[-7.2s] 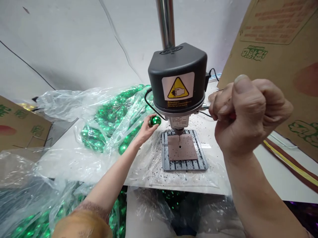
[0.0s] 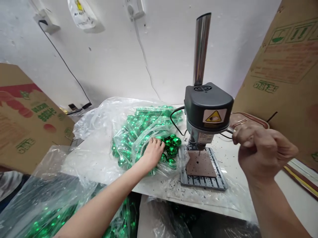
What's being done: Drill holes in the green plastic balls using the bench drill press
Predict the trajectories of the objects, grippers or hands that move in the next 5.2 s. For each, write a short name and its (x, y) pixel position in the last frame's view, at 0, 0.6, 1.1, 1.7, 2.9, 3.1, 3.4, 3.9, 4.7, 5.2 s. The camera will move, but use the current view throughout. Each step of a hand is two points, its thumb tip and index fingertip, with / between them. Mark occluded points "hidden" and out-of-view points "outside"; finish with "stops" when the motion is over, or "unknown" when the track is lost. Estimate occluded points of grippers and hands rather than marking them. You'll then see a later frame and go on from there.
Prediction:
green faceted plastic ball: hidden (173, 147) (179, 146) (192, 158) (199, 157) (199, 157) (200, 158) (200, 158) (200, 158) (197, 159)
left hand: (160, 148)/(163, 144) (175, 152)/(175, 143) (174, 142)/(176, 138) (196, 162)/(192, 151) (204, 163)/(198, 151) (203, 163)/(197, 151) (204, 164)/(197, 151) (204, 164)/(198, 151) (205, 164)/(198, 152) (202, 164)/(195, 152)
right hand: (249, 130)/(249, 148) (250, 128)/(247, 147) (255, 129)/(251, 147) (257, 128)/(251, 147) (248, 101)/(249, 123) (253, 105)/(250, 129) (254, 122)/(250, 144) (250, 134)/(252, 154) (247, 138)/(253, 157) (253, 107)/(255, 131)

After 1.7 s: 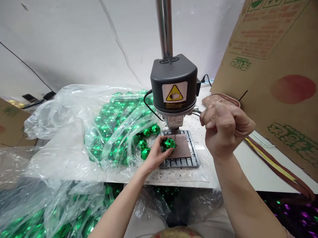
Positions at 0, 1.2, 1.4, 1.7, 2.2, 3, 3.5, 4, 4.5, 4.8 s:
green faceted plastic ball: (169, 144) (176, 142) (176, 142) (177, 143) (177, 143) (177, 142) (174, 144) (180, 198) hidden hidden
green faceted plastic ball: (145, 154) (145, 154) (145, 154) (145, 154) (145, 154) (145, 154) (145, 154) (145, 154) (147, 154) (158, 149)
left hand: (173, 148)/(169, 137) (180, 147)/(175, 137) (180, 148)/(175, 137) (180, 148)/(175, 136) (180, 148)/(175, 137) (181, 148)/(175, 137) (178, 148)/(172, 138) (179, 210)/(189, 205) (147, 157)/(151, 150) (159, 152)/(161, 144)
right hand: (218, 107)/(213, 129) (212, 75)/(212, 103) (216, 79)/(212, 110) (216, 100)/(212, 126) (213, 115)/(215, 136) (211, 119)/(216, 139) (216, 82)/(217, 111) (218, 83)/(216, 112) stops

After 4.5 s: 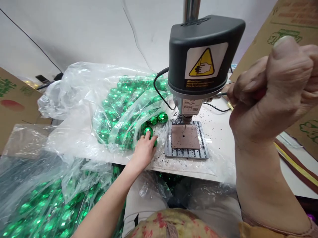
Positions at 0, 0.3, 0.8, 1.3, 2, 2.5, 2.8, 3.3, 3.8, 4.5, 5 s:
drill press feed lever: (222, 95) (223, 94) (227, 91) (229, 91) (228, 90) (228, 91) (226, 94) (222, 97) (222, 101) (225, 91) (226, 91)
green faceted plastic ball: (153, 141) (167, 136) (175, 131) (182, 130) (186, 131) (188, 131) (187, 131) (186, 132) (186, 132) (183, 182) hidden
left hand: (153, 144)/(157, 138) (166, 141)/(168, 132) (172, 127)/(171, 123) (184, 133)/(177, 124) (187, 137)/(182, 125) (190, 138)/(184, 126) (189, 138)/(184, 126) (189, 138)/(183, 126) (188, 138)/(182, 126) (183, 196)/(190, 186) (150, 134)/(156, 128)
right hand: (284, 43)/(264, 91) (279, 45)/(262, 92) (280, 44)/(258, 93) (279, 44)/(259, 94) (273, 8)/(259, 68) (271, 57)/(254, 104) (263, 84)/(247, 116) (246, 104)/(248, 127) (235, 114)/(247, 135) (275, 55)/(255, 101) (278, 57)/(250, 100)

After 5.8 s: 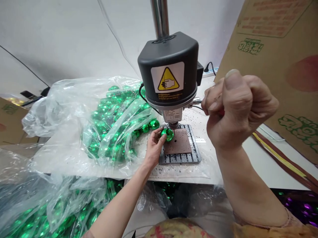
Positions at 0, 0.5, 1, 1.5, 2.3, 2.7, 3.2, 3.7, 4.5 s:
green faceted plastic ball: (168, 135) (174, 135) (177, 137) (176, 137) (175, 137) (175, 137) (183, 192) hidden hidden
green faceted plastic ball: (155, 124) (155, 124) (155, 124) (155, 124) (155, 124) (155, 124) (155, 124) (155, 125) (171, 136)
left hand: (166, 134)/(163, 128) (174, 137)/(169, 128) (179, 143)/(174, 132) (179, 143)/(174, 132) (179, 143)/(174, 132) (179, 143)/(173, 132) (190, 203)/(193, 195) (155, 130)/(159, 123) (173, 138)/(168, 130)
right hand: (227, 75)/(219, 112) (229, 76)/(221, 113) (224, 59)/(225, 102) (226, 96)/(220, 126) (214, 117)/(228, 137) (215, 119)/(229, 140) (226, 63)/(219, 105) (224, 65)/(218, 106) (227, 68)/(222, 108)

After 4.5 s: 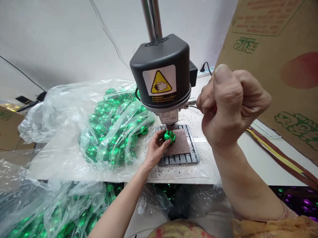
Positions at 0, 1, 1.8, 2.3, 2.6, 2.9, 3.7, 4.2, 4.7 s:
drill press feed lever: (193, 102) (192, 104) (193, 107) (194, 110) (191, 103) stops
green faceted plastic ball: (169, 137) (174, 139) (174, 139) (174, 139) (172, 140) (183, 195) hidden hidden hidden
green faceted plastic ball: (144, 130) (144, 130) (144, 130) (144, 130) (144, 130) (144, 130) (143, 128) (157, 137) (156, 136)
left hand: (171, 139)/(167, 131) (179, 144)/(172, 133) (179, 145)/(172, 133) (179, 145)/(172, 133) (176, 144)/(170, 134) (188, 203)/(187, 187) (146, 133)/(150, 129) (155, 133)/(155, 129) (154, 133)/(155, 127)
right hand: (217, 70)/(215, 109) (218, 94)/(217, 125) (210, 115)/(223, 136) (205, 122)/(220, 140) (213, 73)/(217, 110) (214, 64)/(216, 103) (216, 70)/(215, 109) (217, 72)/(213, 110) (218, 71)/(215, 111)

